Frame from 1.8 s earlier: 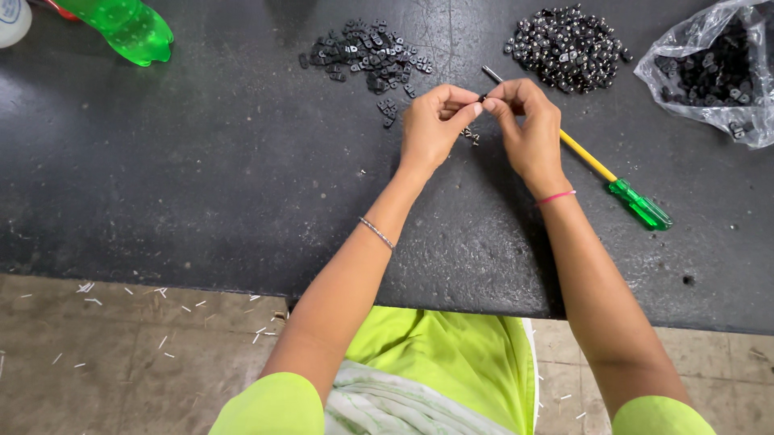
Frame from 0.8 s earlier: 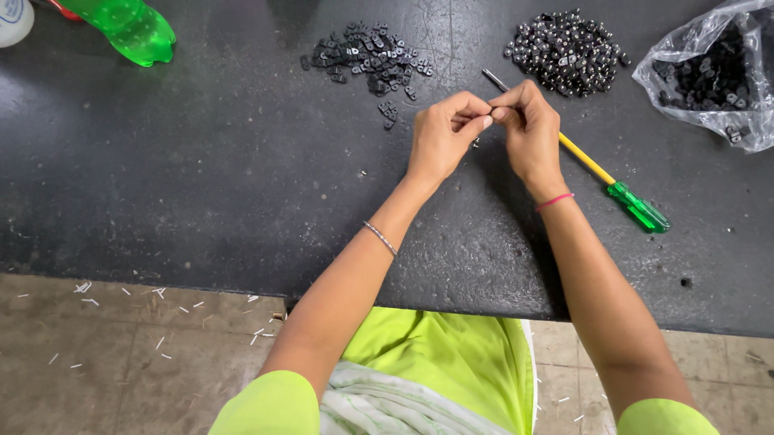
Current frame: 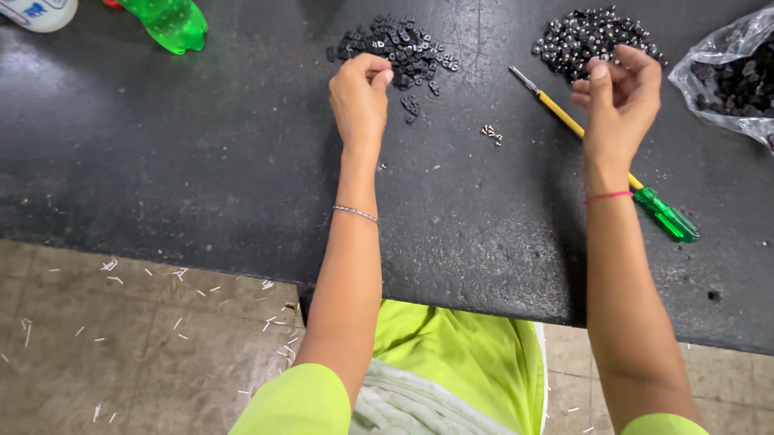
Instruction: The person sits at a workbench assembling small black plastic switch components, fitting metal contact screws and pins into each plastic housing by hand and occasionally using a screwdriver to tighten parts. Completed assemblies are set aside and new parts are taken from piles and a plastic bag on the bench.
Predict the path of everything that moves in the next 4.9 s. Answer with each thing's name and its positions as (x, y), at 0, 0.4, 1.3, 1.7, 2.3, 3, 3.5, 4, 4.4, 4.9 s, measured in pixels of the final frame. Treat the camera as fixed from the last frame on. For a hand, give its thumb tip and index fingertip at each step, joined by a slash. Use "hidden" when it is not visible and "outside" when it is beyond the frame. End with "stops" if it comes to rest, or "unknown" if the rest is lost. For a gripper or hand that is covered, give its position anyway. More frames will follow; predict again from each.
small black plastic switch piece: hidden hidden (466, 87) (493, 100) (501, 104) (513, 107) (476, 80) (493, 89) (508, 101) (509, 105)
left hand: (390, 69)/(386, 63) (434, 92)/(439, 79) (464, 92)/(463, 77) (488, 104)/(484, 95) (497, 109)/(495, 101) (505, 109)/(506, 102) (481, 84)/(480, 81) (489, 99)/(491, 87) (503, 108)/(501, 102) (505, 115)/(504, 106)
right hand: (601, 68)/(617, 52) (541, 97)/(541, 88) (497, 131)/(497, 125) (515, 102)/(516, 95) (508, 111)/(516, 102) (515, 108)/(520, 101) (511, 135)/(506, 119) (510, 129)/(513, 123) (522, 101)/(527, 99) (517, 104)/(529, 101)

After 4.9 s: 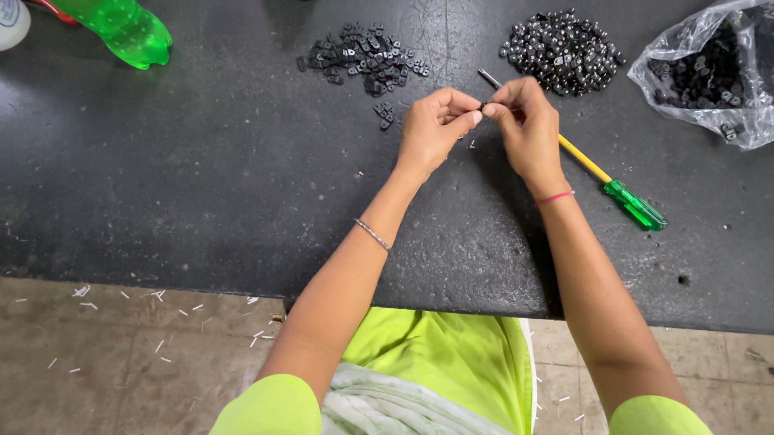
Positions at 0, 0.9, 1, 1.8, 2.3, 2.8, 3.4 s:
small black plastic switch piece: (483, 106) hidden hidden (650, 24) (650, 24) hidden hidden
left hand: (479, 116)/(477, 108) (383, 95)/(369, 84) (383, 111)/(366, 94) (443, 99)/(437, 65) (410, 73)/(405, 65) (359, 39)/(359, 39) (350, 42)/(348, 42)
right hand: (489, 105)/(501, 102) (577, 60)/(576, 56) (569, 62)/(567, 59) (536, 95)/(533, 90) (598, 42)/(588, 38) outside outside

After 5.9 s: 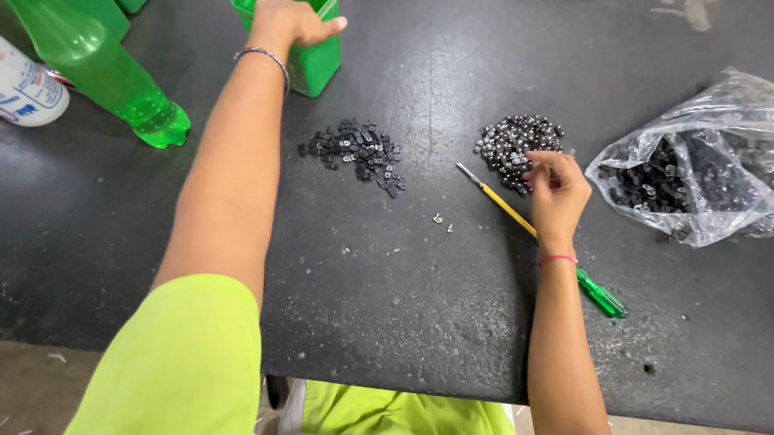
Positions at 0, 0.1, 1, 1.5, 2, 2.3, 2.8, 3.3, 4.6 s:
handful of small metal screws: hidden hidden hidden hidden hidden (460, 231) (431, 221) stops
left hand: (356, 23)/(314, 17) (357, 23)/(316, 19) (308, 18)/(305, 14) (347, 70)/(350, 62) (458, 219)/(464, 214) (460, 229)/(476, 220) (366, 180)/(368, 172) (372, 200)/(376, 194) (409, 195)/(401, 179)
right hand: (542, 165)/(531, 154) (546, 166)/(536, 158) (572, 157)/(563, 146) (586, 173)/(577, 164) (519, 203)/(508, 196) (509, 211)/(498, 205) (469, 207)/(465, 198) (436, 207)/(430, 198) (424, 198)/(432, 195)

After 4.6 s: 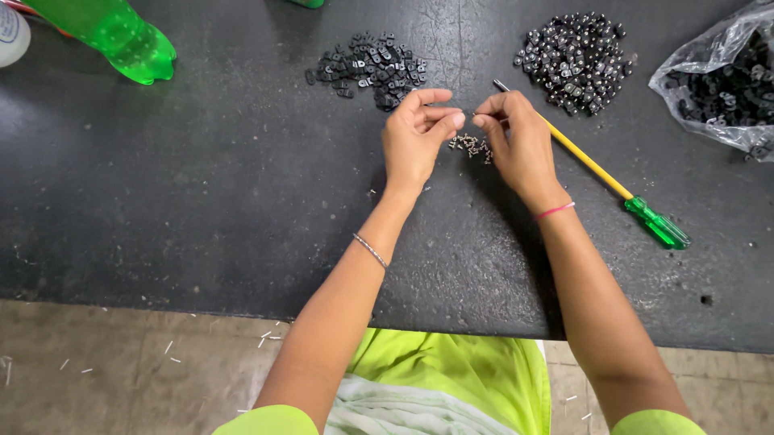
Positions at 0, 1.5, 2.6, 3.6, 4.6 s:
left hand: (459, 116)/(448, 96) (483, 126)/(473, 94) (469, 128)/(465, 119) (478, 134)/(474, 128) (425, 98)/(422, 97)
right hand: (479, 118)/(489, 113) (490, 112)/(492, 113) (496, 129)/(502, 124) (492, 123)/(488, 116) (549, 97)/(550, 85)

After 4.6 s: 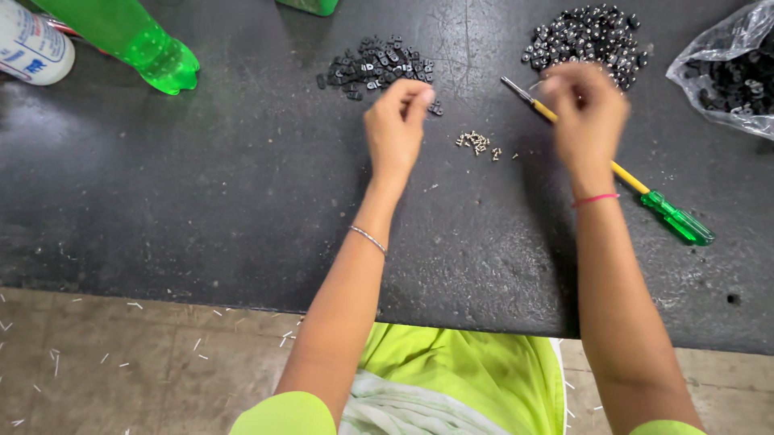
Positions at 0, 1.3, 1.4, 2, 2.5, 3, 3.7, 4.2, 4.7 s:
small black plastic switch piece: hidden hidden (447, 101) (469, 115) (472, 113) (476, 116) (473, 108) stops
left hand: (428, 94)/(426, 93) (439, 103)/(430, 102) (447, 109)/(439, 105) (464, 120)/(462, 106) (468, 119)/(465, 115) (471, 121)/(469, 116) (468, 114)/(464, 107) stops
right hand: (553, 88)/(554, 76) (497, 144)/(495, 132) (493, 149)/(491, 137) (493, 124)/(495, 117) (486, 117)/(487, 110) (485, 116)/(486, 112) (492, 106)/(488, 101) (491, 108)/(496, 102) (489, 112)/(489, 102)

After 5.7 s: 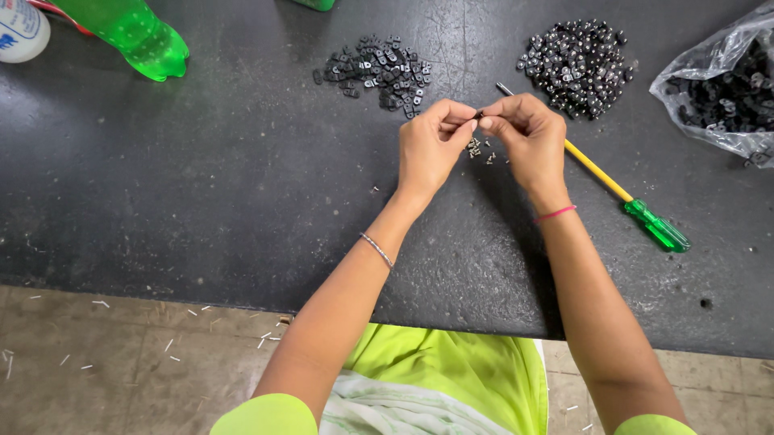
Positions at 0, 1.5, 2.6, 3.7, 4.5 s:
right hand: (486, 119)/(489, 113) (483, 121)/(487, 116) (494, 128)/(494, 118) (498, 144)/(499, 141) (495, 122)/(496, 112)

